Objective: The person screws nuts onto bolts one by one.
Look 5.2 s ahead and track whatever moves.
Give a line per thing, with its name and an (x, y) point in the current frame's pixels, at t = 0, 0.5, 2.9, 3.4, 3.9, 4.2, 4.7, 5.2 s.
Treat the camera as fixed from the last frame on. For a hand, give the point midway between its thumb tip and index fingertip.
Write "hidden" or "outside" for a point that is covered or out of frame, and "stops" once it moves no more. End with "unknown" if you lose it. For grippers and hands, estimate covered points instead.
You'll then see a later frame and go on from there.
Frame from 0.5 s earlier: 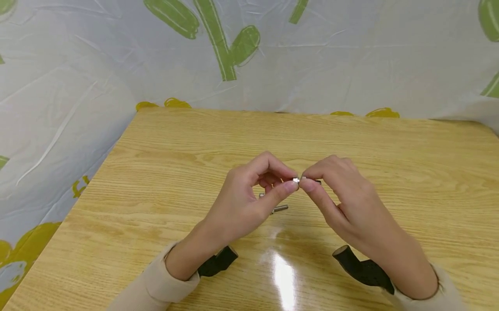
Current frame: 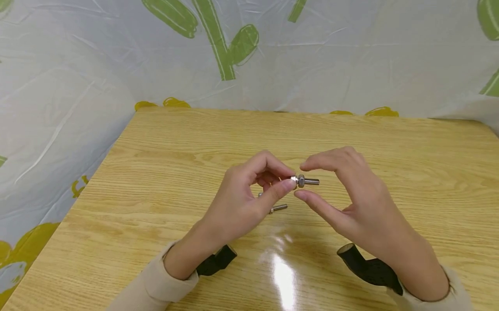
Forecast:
silver hex bolt: (304, 181) (307, 182) (306, 183) (303, 184) (301, 185) (299, 185) (305, 182) (284, 190)
silver hex nut: (302, 181) (301, 182) (300, 183) (300, 183) (301, 184) (302, 186) (298, 181) (281, 189)

